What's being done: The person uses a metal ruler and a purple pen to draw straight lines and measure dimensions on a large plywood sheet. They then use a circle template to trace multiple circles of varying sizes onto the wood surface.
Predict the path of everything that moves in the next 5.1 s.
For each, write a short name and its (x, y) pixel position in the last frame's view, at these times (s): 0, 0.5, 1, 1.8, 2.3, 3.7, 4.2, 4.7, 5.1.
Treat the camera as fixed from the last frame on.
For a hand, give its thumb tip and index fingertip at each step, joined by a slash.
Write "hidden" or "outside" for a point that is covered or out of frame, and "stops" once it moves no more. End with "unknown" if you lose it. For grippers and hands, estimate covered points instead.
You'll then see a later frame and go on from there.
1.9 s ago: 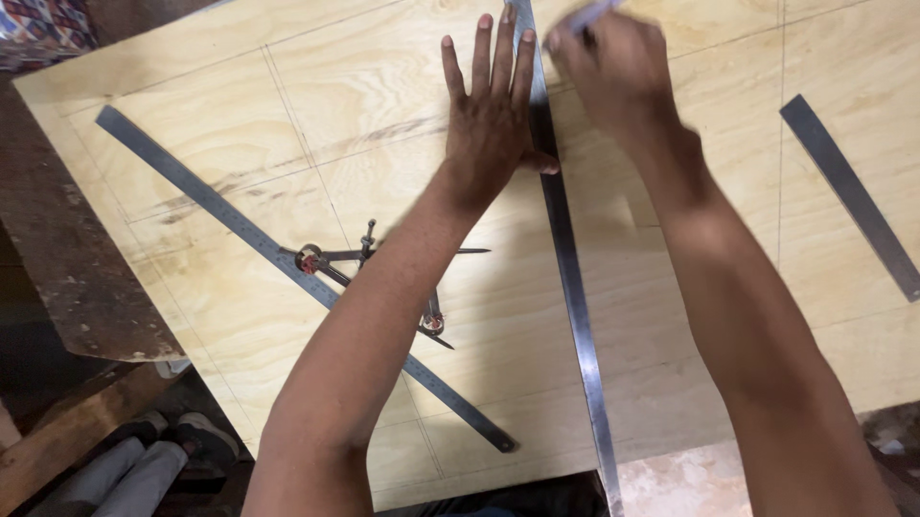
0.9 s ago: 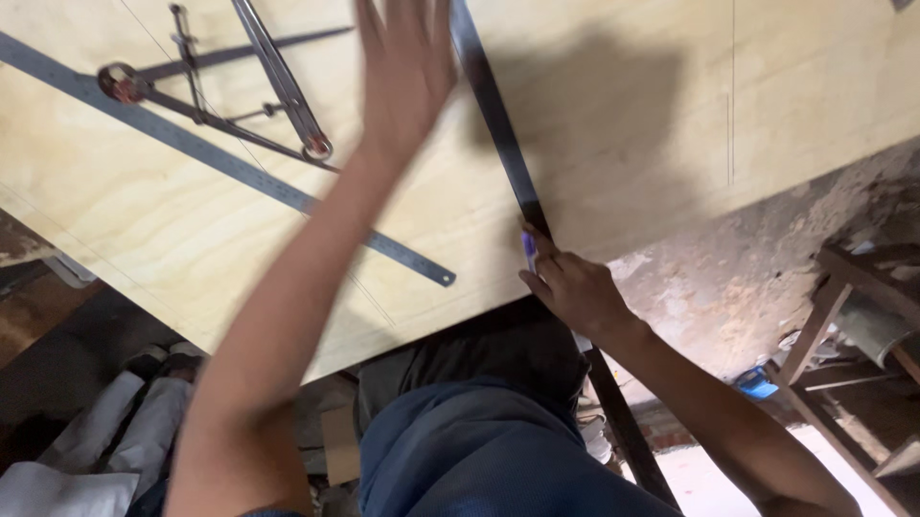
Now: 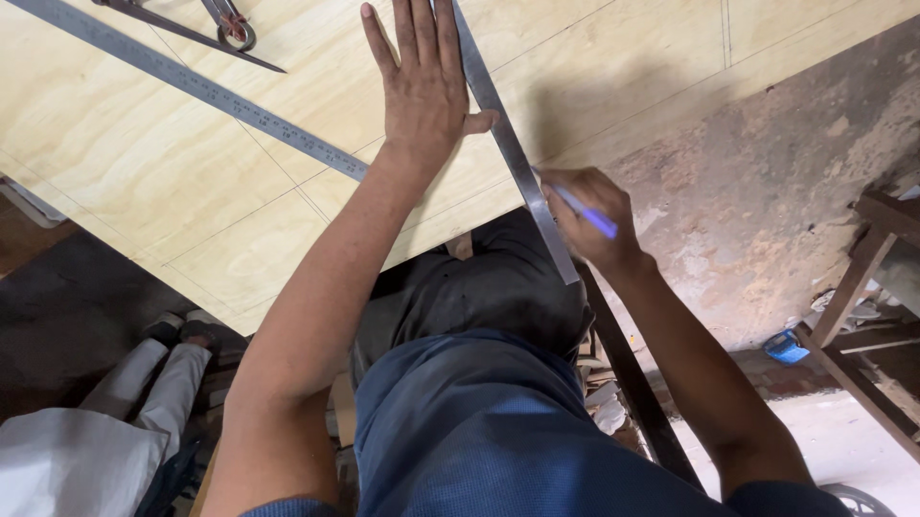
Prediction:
purple pen: (581, 208) (555, 102) (547, 99) outside outside (806, 2) outside stops
long steel ruler: (486, 101) (484, 87) (488, 82) outside outside stops
left hand: (497, 123)/outside (498, 124)/outside (501, 119)/outside (605, 152)/(612, 106) outside (680, 45)/outside (673, 46)/outside (668, 46)/outside (671, 44)/outside
right hand: (544, 185)/(542, 168) (516, 110)/(519, 100) (511, 96)/(510, 79) outside outside outside outside outside outside

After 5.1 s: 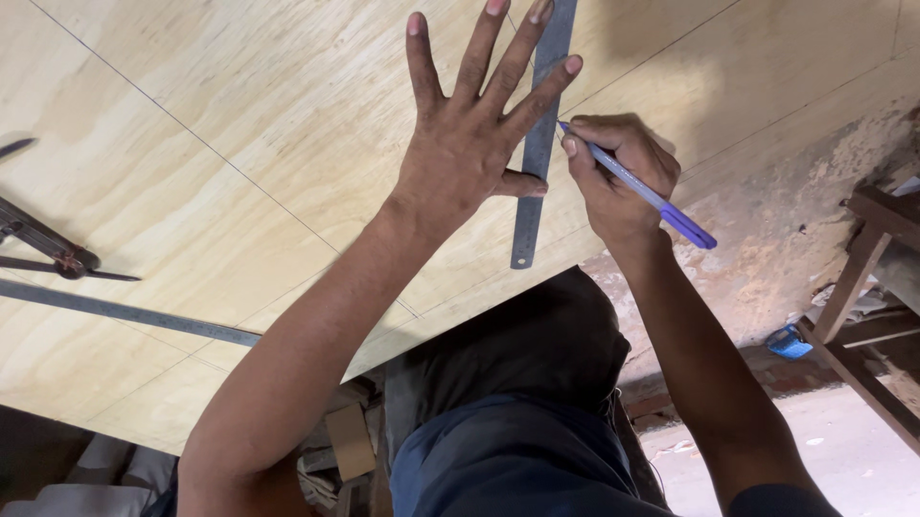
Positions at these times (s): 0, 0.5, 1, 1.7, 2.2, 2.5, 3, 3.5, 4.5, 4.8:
purple pen: (638, 185) (509, 241) (409, 260) (412, 259) (425, 245) (401, 188) outside outside outside outside
short steel ruler: (543, 118) (281, 287) (283, 324) (285, 314) (290, 305) (242, 239) outside outside outside outside
left hand: (535, 198)/(580, 59) (427, 284)/(315, 236) (412, 273)/(279, 266) (414, 263)/(285, 257) (420, 266)/(293, 253) (387, 239)/(260, 159) outside outside outside outside
right hand: (569, 134)/(578, 127) (437, 238)/(438, 224) (357, 264)/(358, 255) (361, 259)/(359, 252) (369, 247)/(375, 236) (319, 189)/(333, 168) outside outside outside outside

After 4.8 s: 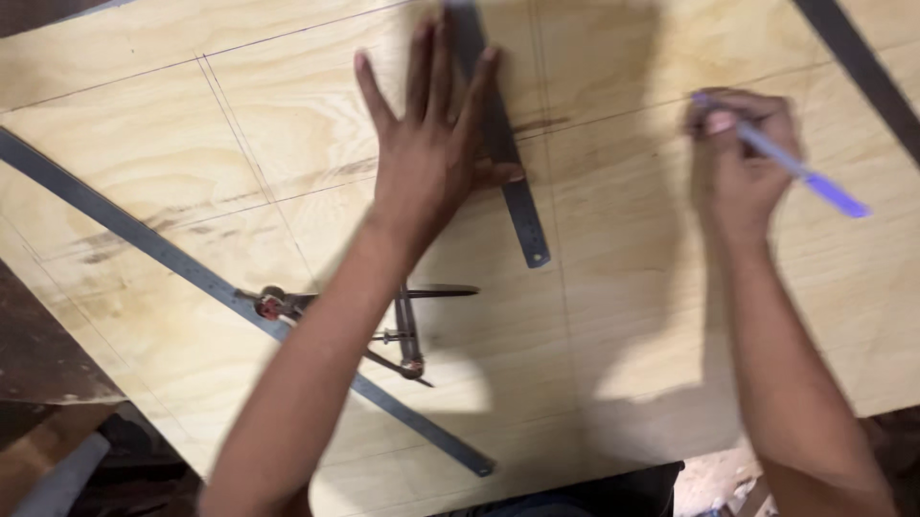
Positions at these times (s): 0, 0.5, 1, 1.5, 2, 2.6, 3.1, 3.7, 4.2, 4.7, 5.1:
purple pen: (783, 158) outside outside outside outside outside (784, 311) (610, 441) (347, 466) (264, 372) (245, 366)
short steel ruler: (493, 115) (740, 76) (777, 68) (773, 69) (778, 67) (772, 66) (711, 225) (581, 364) (282, 427) (175, 324) (187, 322)
left hand: (522, 187)/(498, 48) (787, 137)/(742, 33) (821, 112)/(780, 12) (819, 117)/(774, 14) (815, 117)/(785, 7) (812, 113)/(776, 10) (559, 323)/(508, 301) (322, 478)/(315, 474) (308, 447)/(271, 403) (184, 354)/(187, 265) (201, 344)/(185, 265)
right hand: (719, 116)/(721, 111) (846, 71)/(845, 61) (830, 74)/(837, 64) (831, 73)/(836, 62) (834, 74)/(845, 62) (837, 68)/(842, 55) (752, 285)/(779, 256) (588, 425)/(596, 394) (319, 442)/(323, 408) (217, 345)/(233, 326) (200, 333)/(209, 330)

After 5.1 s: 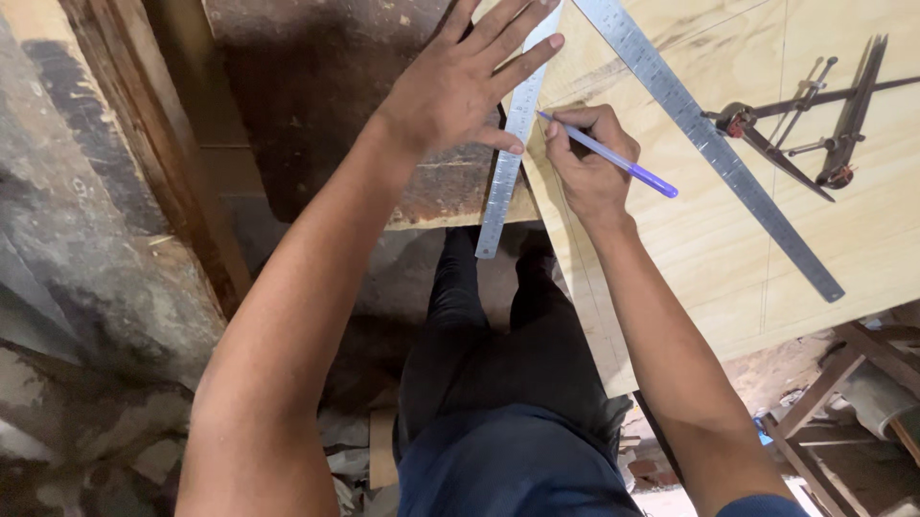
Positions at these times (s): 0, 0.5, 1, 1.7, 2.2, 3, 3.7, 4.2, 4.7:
purple pen: (607, 154) (606, 157) (608, 149) (756, 141) outside outside outside outside (803, 317)
short steel ruler: (520, 118) (520, 118) (518, 118) (551, 101) (777, 18) outside outside (764, 37) (750, 265)
medium steel ruler: (683, 112) (683, 112) (683, 112) (738, 107) outside (869, 276) stops
large open metal dividers: (788, 129) (788, 129) (788, 129) (788, 129) outside outside outside outside hidden
narrow closed metal dividers: (855, 115) (855, 115) (855, 115) (855, 115) outside outside outside outside hidden
left hand: (512, 152)/(560, 33) (514, 154)/(558, 37) (508, 154)/(563, 37) (555, 135)/(545, 20) (789, 24)/outside (808, 22)/outside (796, 32)/outside (780, 67)/outside (726, 307)/(787, 238)
right hand: (552, 122)/(561, 118) (550, 121)/(560, 120) (551, 121)/(556, 111) (712, 91)/(707, 66) outside outside outside outside (769, 290)/(774, 283)

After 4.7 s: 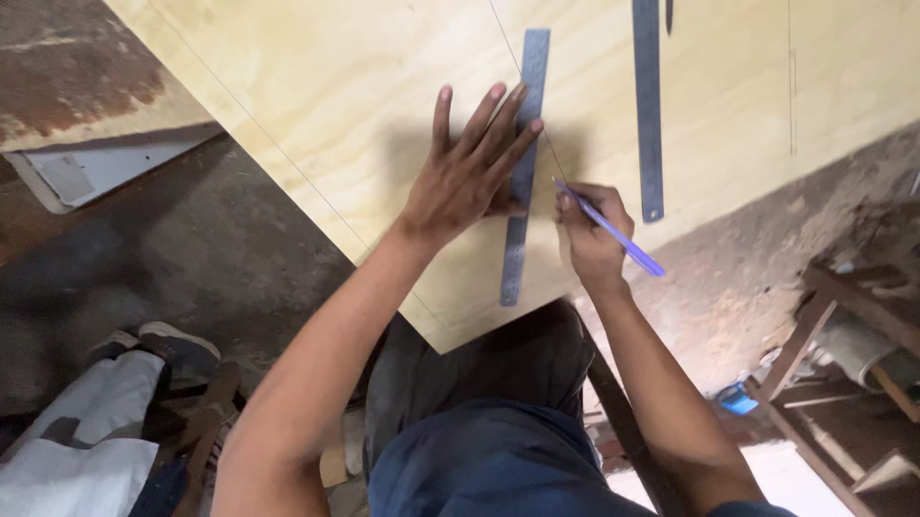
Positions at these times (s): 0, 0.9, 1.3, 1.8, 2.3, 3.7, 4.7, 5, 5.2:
purple pen: (609, 227) (613, 233) (612, 236) (607, 231) (621, 233) (440, 284) (543, 333) (506, 378) (514, 354)
short steel ruler: (523, 165) (543, 190) (545, 192) (545, 190) (498, 185) (386, 281) (402, 338) (416, 326) (438, 296)
left hand: (521, 226)/(542, 119) (532, 228)/(573, 140) (534, 226)/(574, 140) (530, 216)/(578, 141) (512, 230)/(507, 142) (431, 283)/(347, 270) (428, 335)/(367, 318) (407, 336)/(386, 311) (441, 341)/(430, 309)
right hand: (567, 199)/(574, 189) (568, 197)/(581, 195) (566, 198)/(580, 195) (565, 194)/(578, 190) (565, 202)/(573, 196) (394, 283)/(395, 277) (502, 309)/(494, 297) (481, 375)/(486, 336) (492, 345)/(499, 315)

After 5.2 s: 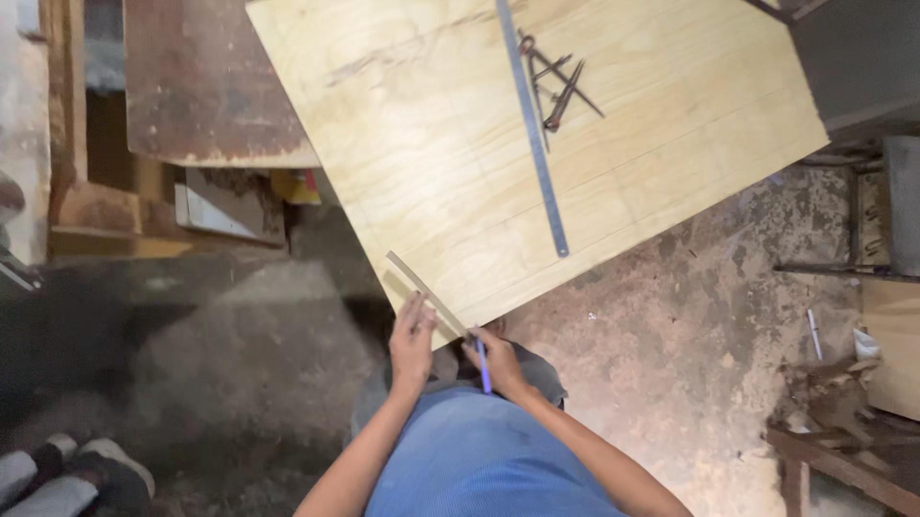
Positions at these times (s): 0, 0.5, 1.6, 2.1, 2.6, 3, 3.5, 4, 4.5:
purple pen: (483, 363) (652, 372) (736, 289) (774, 140) (804, 31) outside (731, 106) (614, 68) (615, 42)
long steel ruler: (769, 10) (769, 10) (769, 10) (769, 10) outside outside outside hidden hidden
short steel ruler: (430, 296) (630, 308) (695, 233) (732, 88) outside outside (682, 69) (549, 56) (542, 12)
medium steel ruler: (528, 108) (528, 108) (528, 108) (527, 39) (595, 61) (610, 46) outside hidden hidden
large open metal dividers: (546, 75) (546, 75) (546, 75) (566, 60) (627, 36) (636, 19) outside hidden hidden
narrow closed metal dividers: (565, 96) (565, 96) (565, 96) (571, 91) (642, 70) (649, 36) outside hidden hidden
left hand: (430, 316)/(424, 299) (516, 310)/(514, 318) (422, 248)/(389, 264) (549, 138)/(530, 125) (619, 116)/(584, 113) (630, 78)/(589, 81) outside outside outside
right hand: (466, 350)/(472, 332) (634, 346)/(630, 351) (718, 263)/(719, 262) (756, 121)/(770, 109) (779, 18)/(791, 4) outside (709, 96)/(709, 87) (600, 58)/(600, 37) (600, 30)/(608, 9)

